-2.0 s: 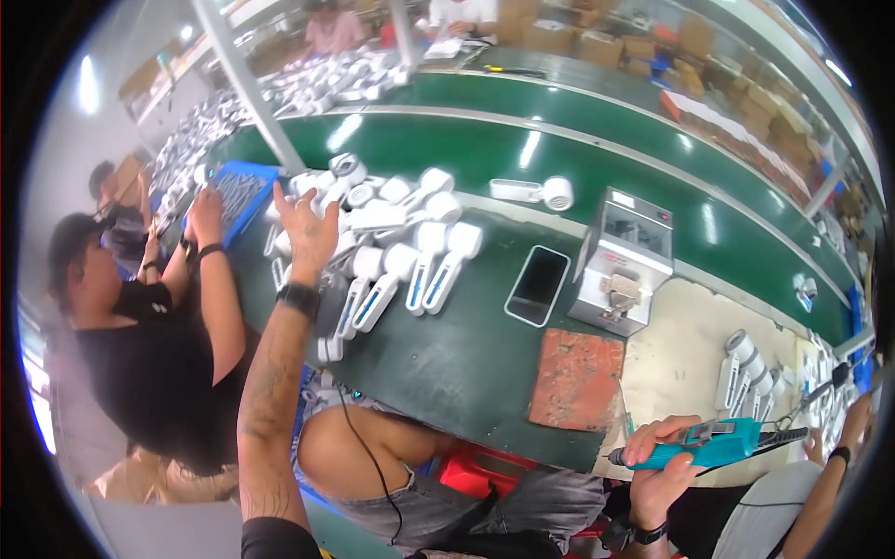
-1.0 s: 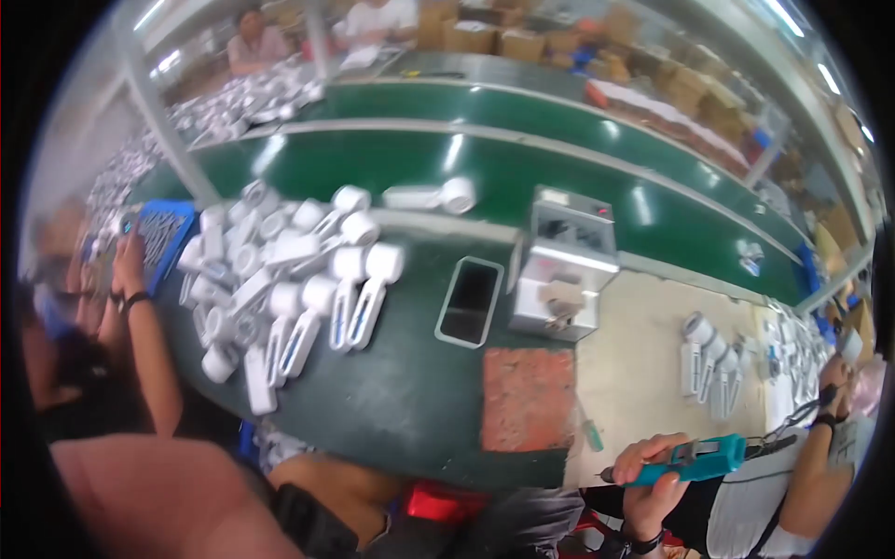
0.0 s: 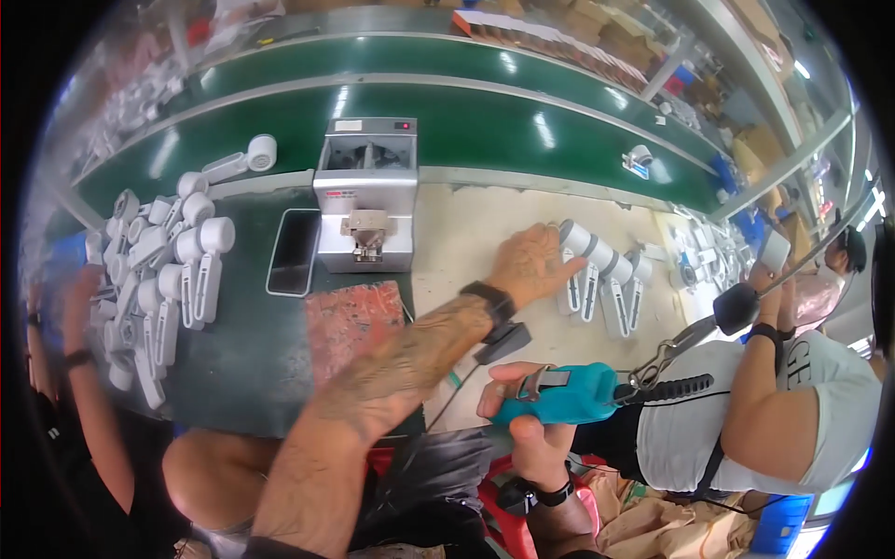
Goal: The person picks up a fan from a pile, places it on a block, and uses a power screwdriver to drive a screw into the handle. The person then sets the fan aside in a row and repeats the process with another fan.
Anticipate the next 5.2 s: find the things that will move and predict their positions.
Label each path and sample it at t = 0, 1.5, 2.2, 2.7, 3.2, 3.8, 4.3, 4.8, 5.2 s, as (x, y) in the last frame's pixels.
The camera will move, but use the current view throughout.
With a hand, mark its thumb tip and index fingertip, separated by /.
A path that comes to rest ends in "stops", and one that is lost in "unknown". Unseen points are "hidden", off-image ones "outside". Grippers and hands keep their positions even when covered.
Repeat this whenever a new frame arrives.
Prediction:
teal power screwdriver: (559, 395) (440, 202) (445, 236) (405, 166) (460, 252) (479, 278) (529, 390) (520, 386) (561, 408)
white handheld fan: (572, 260) (405, 317) (399, 320) (394, 324) (400, 316) (399, 322) (332, 269) (90, 257) hidden
left hand: (573, 260)/(552, 245) (401, 339)/(397, 300) (402, 341)/(394, 306) (401, 346)/(397, 302) (396, 333)/(392, 305) (402, 336)/(399, 300) (331, 295)/(324, 252) (111, 257)/(90, 259) (547, 282)/(513, 266)
right hand: (524, 435)/(500, 369) (395, 205)/(394, 213) (407, 243)/(409, 253) (369, 168)/(367, 182) (423, 262)/(420, 249) (429, 288)/(431, 289) (537, 403)/(483, 355) (459, 389)/(449, 367) (504, 427)/(506, 390)

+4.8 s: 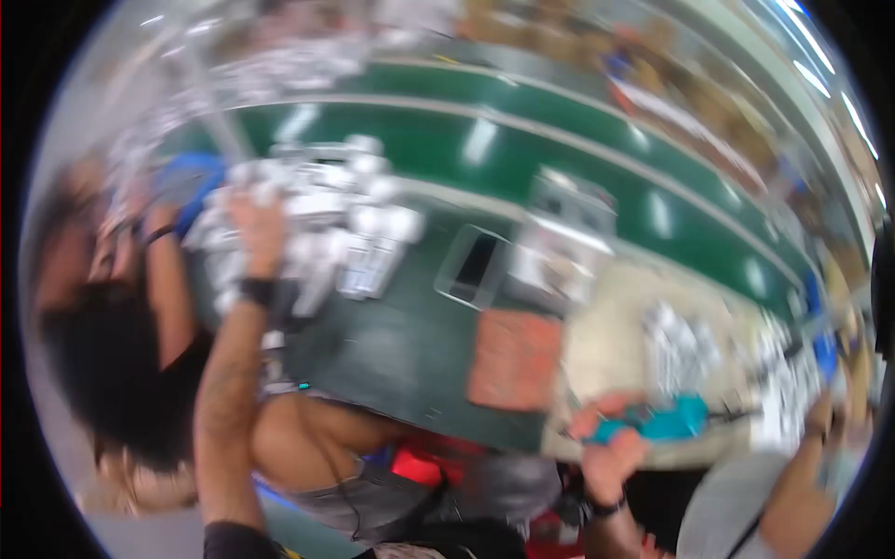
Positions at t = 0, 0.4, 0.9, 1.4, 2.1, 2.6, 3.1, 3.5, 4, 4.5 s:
teal power screwdriver: (652, 423) (668, 451) (673, 440) (643, 398) (682, 348) (645, 241) (630, 258) (645, 307) (634, 298) (622, 247)
white handheld fan: (660, 342) (660, 342) (656, 345) (576, 372) (575, 369) (567, 356) (560, 357) stops
left hand: (273, 193)/(248, 184) (670, 358)/(646, 339) (652, 349)/(642, 323) (559, 385)/(566, 353) (558, 376)/(563, 352) (552, 364)/(553, 340) (548, 370)/(553, 334) stops
right hand: (612, 415)/(600, 399) (626, 455)/(633, 428) (666, 458)/(644, 422) (630, 405)/(614, 381) (677, 344)/(645, 317) (631, 229)/(602, 227) (597, 246)/(584, 256) (623, 300)/(606, 293) (617, 293)/(597, 301) (595, 235)/(582, 243)

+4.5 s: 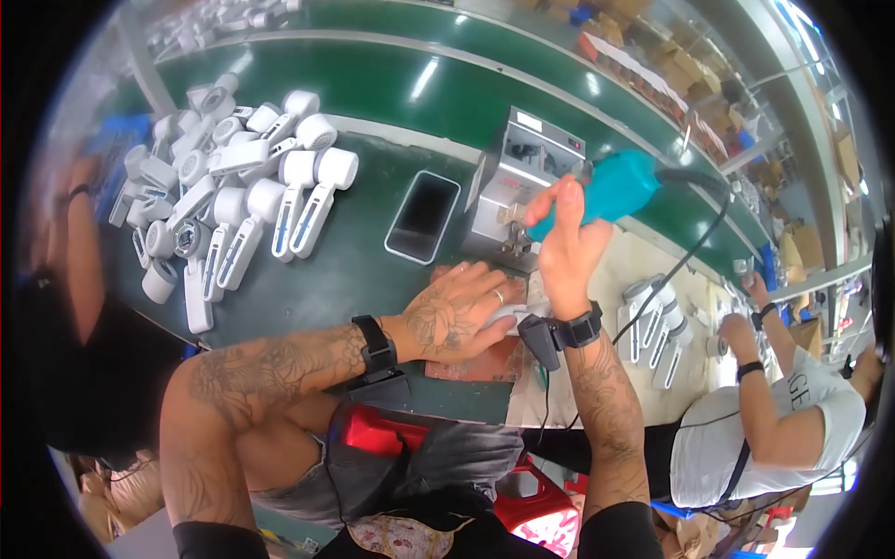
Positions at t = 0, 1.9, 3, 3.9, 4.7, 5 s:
teal power screwdriver: (598, 196) (653, 412) (660, 349) (604, 189) (620, 262) (617, 254)
white handheld fan: (512, 314) (192, 144) hidden hidden hidden hidden
white handheld fan: hidden hidden (578, 318) (511, 318) (520, 317) (521, 315)
left hand: (506, 327)/(514, 288) (180, 146)/(171, 143) (567, 348)/(563, 329) (510, 339)/(513, 298) (508, 333)/(512, 289) (511, 331)/(511, 289)
right hand: (568, 179)/(548, 187) (633, 404)/(607, 385) (638, 342)/(632, 325) (580, 168)/(552, 177) (598, 250)/(566, 252) (594, 249)/(564, 255)

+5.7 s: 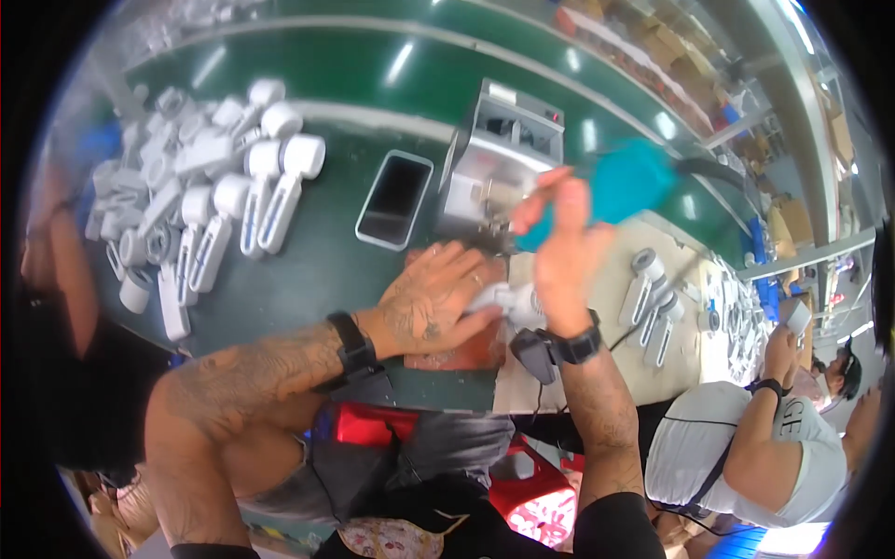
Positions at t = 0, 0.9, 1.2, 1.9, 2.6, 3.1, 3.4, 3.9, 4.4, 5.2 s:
teal power screwdriver: (604, 193) (590, 270) (656, 368) (635, 394) (655, 402) (661, 326) (646, 247) (590, 165) (622, 249) (621, 196)
white handheld fan: (503, 300) (484, 299) (516, 312) (424, 126) hidden hidden hidden hidden hidden hidden
white handheld fan: (639, 285) (639, 285) (639, 285) (639, 285) (618, 278) (513, 313) (514, 311) (493, 307) (504, 308) (506, 306)
left hand: (489, 314)/(494, 273) (485, 312)/(494, 276) (480, 318)/(497, 289) (453, 138)/(442, 116) (616, 294)/(606, 277) (495, 332)/(500, 302) (500, 323)/(497, 293) (496, 329)/(498, 284) (493, 328)/(496, 284) (491, 325)/(498, 274)
right hand: (573, 175)/(542, 188) (563, 281)/(542, 274) (669, 373)/(621, 339) (620, 419)/(582, 369) (652, 424)/(609, 374) (667, 344)/(602, 277) (649, 247)/(589, 207) (557, 152)/(532, 161) (596, 236)/(560, 229) (588, 174)/(555, 173)

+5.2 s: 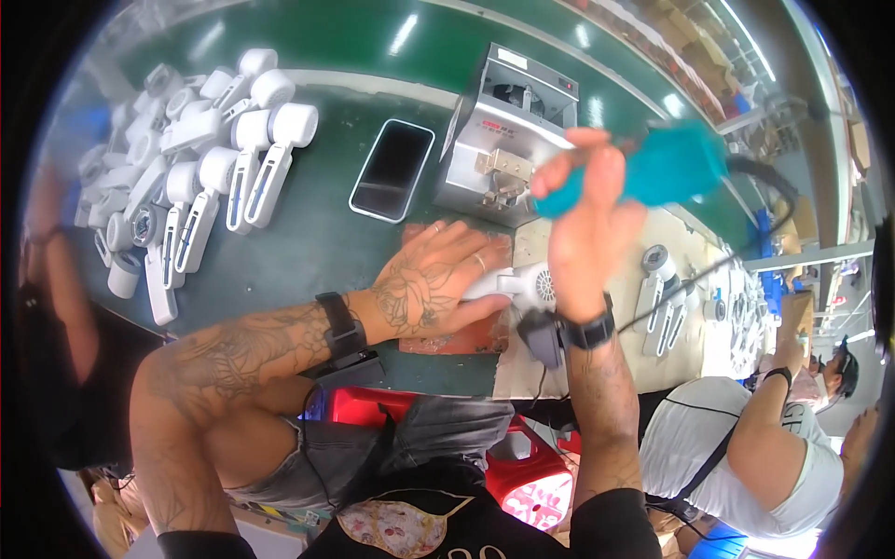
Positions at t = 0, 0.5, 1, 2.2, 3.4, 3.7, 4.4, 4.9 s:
teal power screwdriver: (643, 172) (654, 209) (631, 273) (662, 395) (692, 333) (618, 135) (643, 233) (629, 235)
white handheld fan: (509, 285) (509, 283) (501, 284) (142, 100) hidden hidden hidden hidden
white handheld fan: (650, 286) (650, 286) (650, 286) (650, 286) (514, 298) (496, 286) (507, 288) (506, 287)
left hand: (493, 306)/(502, 250) (486, 293)/(494, 248) (488, 298)/(498, 255) (139, 111)/(131, 91) (500, 297)/(499, 277) (494, 309)/(499, 264) stops
right hand: (608, 145)/(569, 142) (639, 182)/(582, 178) (605, 272)/(565, 250) (652, 415)/(610, 362) (680, 352)/(635, 287) (588, 115)/(555, 120) (623, 225)/(577, 203) (596, 231)/(562, 228)

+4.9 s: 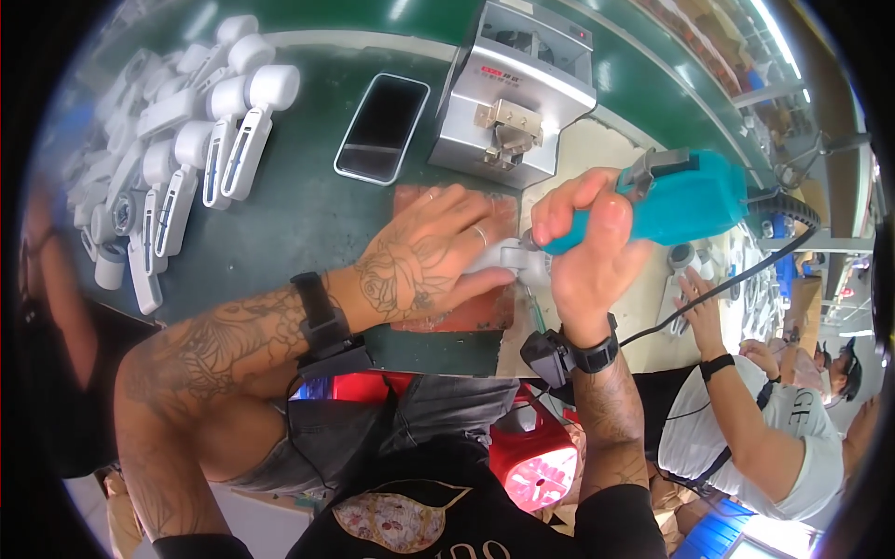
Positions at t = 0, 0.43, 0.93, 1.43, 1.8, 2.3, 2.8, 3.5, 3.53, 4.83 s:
teal power screwdriver: (654, 205) (665, 125) (664, 157) (659, 249) (661, 241) (698, 390) (683, 395) (687, 420) (685, 414) (634, 89)
white handheld fan: (509, 259) (511, 261) (504, 259) (501, 264) (503, 253) (382, 111) hidden hidden hidden hidden
white handheld fan: (662, 299) (662, 299) (662, 299) (662, 299) (662, 299) (662, 299) (662, 299) (646, 259) (645, 256) (497, 263)
left hand: (498, 281)/(500, 229) (494, 278)/(498, 238) (485, 270)/(495, 218) (490, 275)/(504, 225) (490, 268)/(509, 218) (375, 155)/(367, 102) (198, 44)/(209, 26) (623, 286)/(628, 246) (616, 281)/(624, 241) (499, 286)/(501, 226)
right hand: (617, 199)/(575, 193) (619, 92)/(573, 91) (627, 119)/(573, 127) (632, 243)/(584, 218) (604, 246)/(575, 233) (714, 403)/(666, 344) (667, 430)/(630, 354) (665, 442)/(642, 377) (665, 438)/(642, 373) (593, 63)/(557, 69)

